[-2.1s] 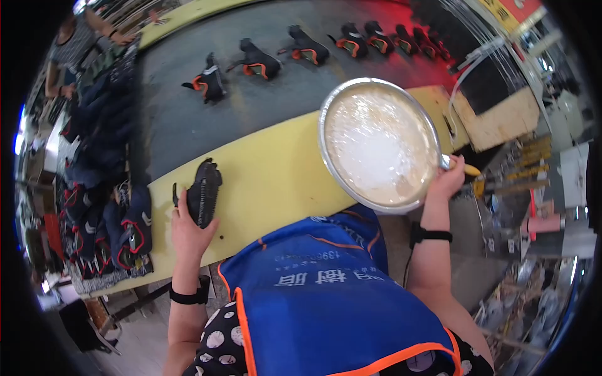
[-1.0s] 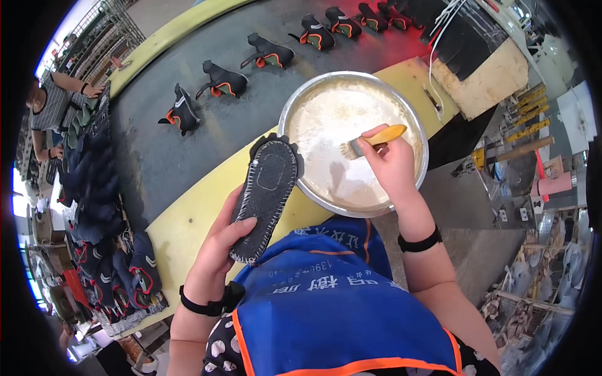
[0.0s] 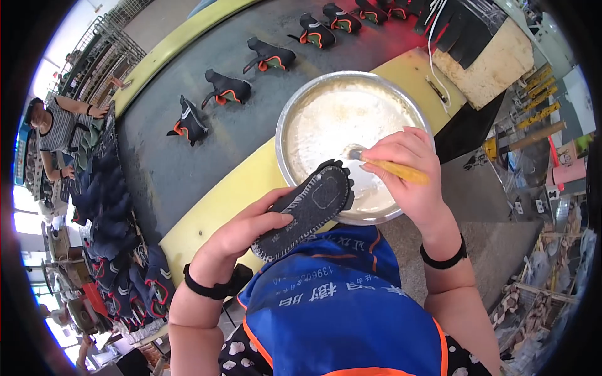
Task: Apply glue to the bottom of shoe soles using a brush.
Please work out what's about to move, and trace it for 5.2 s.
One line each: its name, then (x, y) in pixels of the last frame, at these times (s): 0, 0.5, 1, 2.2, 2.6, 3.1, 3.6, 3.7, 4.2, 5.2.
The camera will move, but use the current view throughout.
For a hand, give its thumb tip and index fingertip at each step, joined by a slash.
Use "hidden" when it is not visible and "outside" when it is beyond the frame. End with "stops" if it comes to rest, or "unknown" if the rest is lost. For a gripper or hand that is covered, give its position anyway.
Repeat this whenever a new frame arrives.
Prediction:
glue brush with yellow handle: (384, 164) (376, 166) (388, 169) (369, 172) (415, 129) (457, 153) (456, 152) (455, 152) (472, 153) (462, 154)
black shoe with orange trim: (304, 210) (301, 213) (302, 210) (295, 184) (300, 179) (217, 198) (207, 189) (191, 169) (190, 119) (192, 118)
navy shoe with red trim: (158, 276) (158, 276) (158, 276) (158, 276) (158, 276) (158, 276) (158, 276) (158, 276) (158, 276) (243, 236)
left hand: (291, 215)/(302, 193) (283, 222)/(296, 198) (282, 234)/(293, 194) (281, 219)/(272, 170) (277, 216)/(262, 169) (221, 228)/(188, 217) (203, 213)/(199, 219) (188, 187)/(188, 195) (197, 153)/(183, 151) (249, 247)/(225, 248)
right hand: (369, 166)/(373, 157) (363, 177)/(363, 169) (365, 161)/(372, 166) (346, 166)/(356, 171) (396, 123)/(398, 118) (457, 140)/(449, 150) (451, 137)/(445, 147) (451, 141)/(445, 151) (460, 138)/(454, 140) (464, 141)/(455, 145)

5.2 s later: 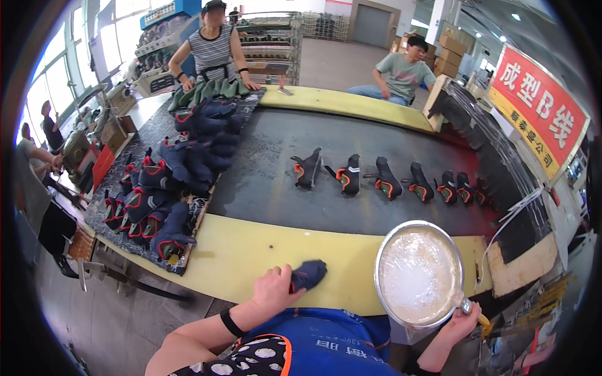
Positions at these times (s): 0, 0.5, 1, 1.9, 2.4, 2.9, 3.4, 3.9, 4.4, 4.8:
glue brush with yellow handle: (473, 312) (463, 306) (459, 302) (449, 293) (425, 292) (443, 279) (434, 285) (436, 286) (426, 286) (434, 287)
navy shoe with red trim: (305, 276) (293, 258) (295, 258) (305, 251) (362, 278) (370, 278) (378, 289) (369, 288) (371, 284) (380, 281)
left hand: (299, 287)/(281, 272) (289, 272)/(276, 245) (294, 274)/(281, 247) (296, 263)/(298, 249) (354, 289)/(358, 266) (356, 278)/(364, 267) (364, 288)/(371, 277) (355, 289)/(362, 277) (357, 295)/(362, 270) (360, 296)/(372, 264)
right hand: (479, 304)/(472, 305) (470, 300)/(463, 294) (468, 295)/(465, 294) (442, 288)/(444, 286) (421, 292)/(425, 290) (436, 275)/(440, 272) (424, 288)/(427, 284) (425, 282)/(429, 282) (419, 277)/(421, 286) (423, 279)/(427, 288)

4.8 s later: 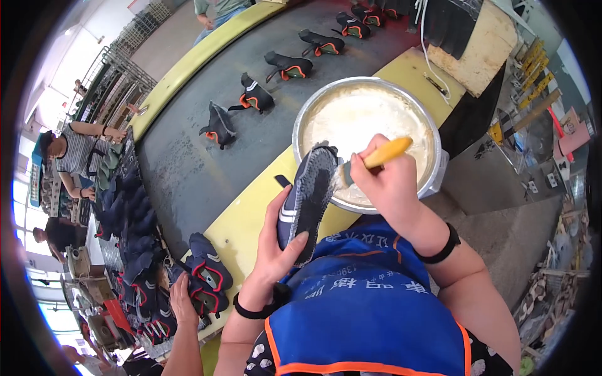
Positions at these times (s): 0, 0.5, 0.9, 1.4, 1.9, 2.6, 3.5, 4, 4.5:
glue brush with yellow handle: (373, 159) (368, 150) (438, 146) (445, 150) (452, 138) (453, 127) (456, 152) (381, 153) (392, 146)
navy shoe with red trim: (307, 202) (307, 206) (194, 176) (199, 159) (208, 144) stops
navy shoe with red trim: hidden hidden hidden hidden hidden (111, 208) (240, 207) (292, 233) (287, 217)
left hand: (303, 233)/(287, 189) (301, 234)/(288, 190) (190, 181)/(207, 179) (211, 161)/(192, 159) (166, 186)/(161, 185) (110, 222)/(99, 225) (197, 197)/(208, 220) (303, 255)/(261, 230) (271, 241)/(266, 208)
right hand: (350, 162)/(365, 166) (362, 147)/(364, 149) (431, 138)/(433, 144) (440, 142)/(442, 150) (445, 127)/(443, 135) (442, 112)/(441, 125) (451, 139)/(452, 144) (369, 156)/(375, 151) (381, 148)/(385, 143)

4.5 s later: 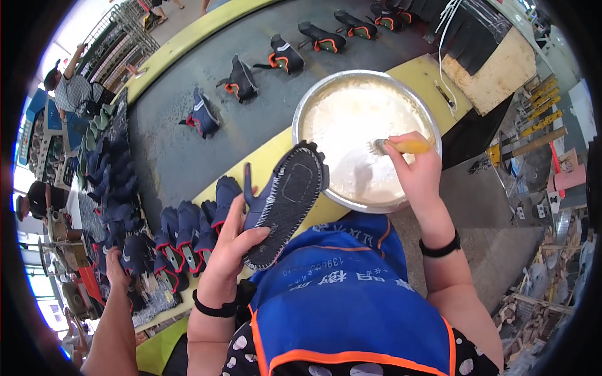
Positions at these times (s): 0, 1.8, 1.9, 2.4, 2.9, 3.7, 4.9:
glue brush with yellow handle: (400, 147) (400, 160) (402, 153) (406, 145) (442, 152) (422, 158) (398, 144)
navy shoe with red trim: (284, 203) (308, 184) (311, 185) (289, 173) (182, 138) (196, 119) (196, 119)
navy shoe with red trim: (226, 200) (226, 200) (226, 200) (226, 200) (226, 200) (239, 206) (286, 203)
left hand: (262, 226)/(260, 189) (297, 216)/(282, 170) (297, 219)/(282, 169) (265, 195)/(268, 163) (189, 135)/(185, 142) (260, 227)/(232, 220) (267, 230)/(271, 189)
right hand: (388, 147)/(393, 142) (378, 150)/(386, 162) (383, 142)/(390, 154) (392, 136)/(399, 144) (436, 142)/(438, 150) (418, 150)/(422, 157) (384, 146)/(392, 141)

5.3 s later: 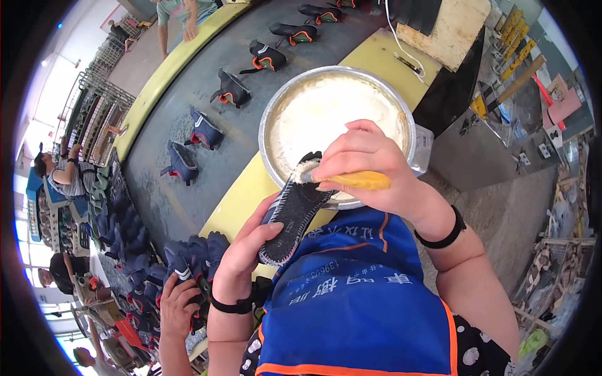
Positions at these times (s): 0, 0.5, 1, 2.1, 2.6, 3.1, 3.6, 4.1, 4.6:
glue brush with yellow handle: (343, 177) (335, 169) (345, 149) (342, 132) (407, 139) (414, 132) (413, 132) (424, 133) (388, 136)
navy shoe with red trim: (295, 209) (293, 218) (287, 215) (272, 213) (181, 197) (161, 183) (173, 165) stops
navy shoe with red trim: hidden hidden hidden hidden hidden hidden (140, 248) (153, 189) (271, 230)
left hand: (278, 225)/(288, 196) (266, 232)/(286, 207) (272, 241)/(275, 199) (256, 243)/(261, 198) (177, 191)/(186, 193) (177, 184)/(172, 182) (130, 252)/(127, 254) (136, 199)/(136, 205) (254, 231)/(247, 235)
right hand: (328, 181)/(329, 172) (323, 170)/(326, 164) (323, 149)/(336, 153) (328, 136)/(334, 136) (401, 129)/(403, 138) (413, 125)/(413, 133) (410, 124)/(412, 134) (413, 118)/(415, 128) (382, 128)/(384, 131)

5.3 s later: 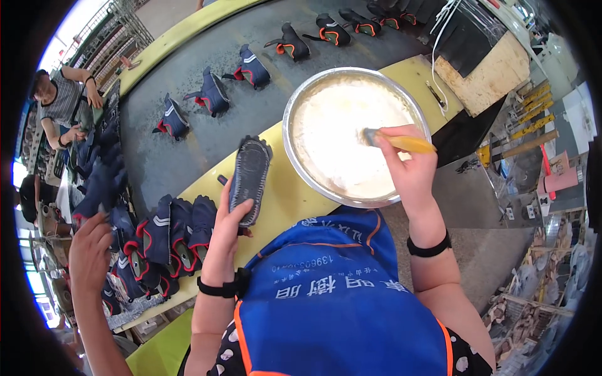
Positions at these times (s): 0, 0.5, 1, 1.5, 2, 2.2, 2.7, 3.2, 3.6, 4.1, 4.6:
glue brush with yellow handle: (397, 141) (390, 171) (382, 170) (379, 148) (357, 190) (373, 162) (399, 152) (361, 167) (427, 154) (415, 159) (416, 163)
navy shoe with red trim: (247, 181) (298, 192) (306, 196) (300, 187) (291, 171) (292, 177) (294, 185) (299, 188) (306, 193) (153, 110) (157, 137)
left hand: (252, 206)/(232, 180) (277, 209)/(276, 176) (280, 209)/(287, 181) (279, 211)/(275, 172) (277, 203)/(266, 165) (279, 212)/(267, 168) (268, 211)/(267, 173) (283, 217)/(277, 175) (285, 221)/(282, 179) (147, 112)/(164, 113) (167, 142)/(150, 143)
right hand: (376, 142)/(380, 139) (373, 172)/(375, 162) (363, 174)/(367, 163) (363, 144)/(371, 150) (340, 176)/(348, 186) (355, 153)/(364, 164) (376, 139)/(380, 148) (344, 158)/(353, 165) (434, 141)/(427, 150) (426, 150)/(417, 158) (425, 154)/(418, 163)

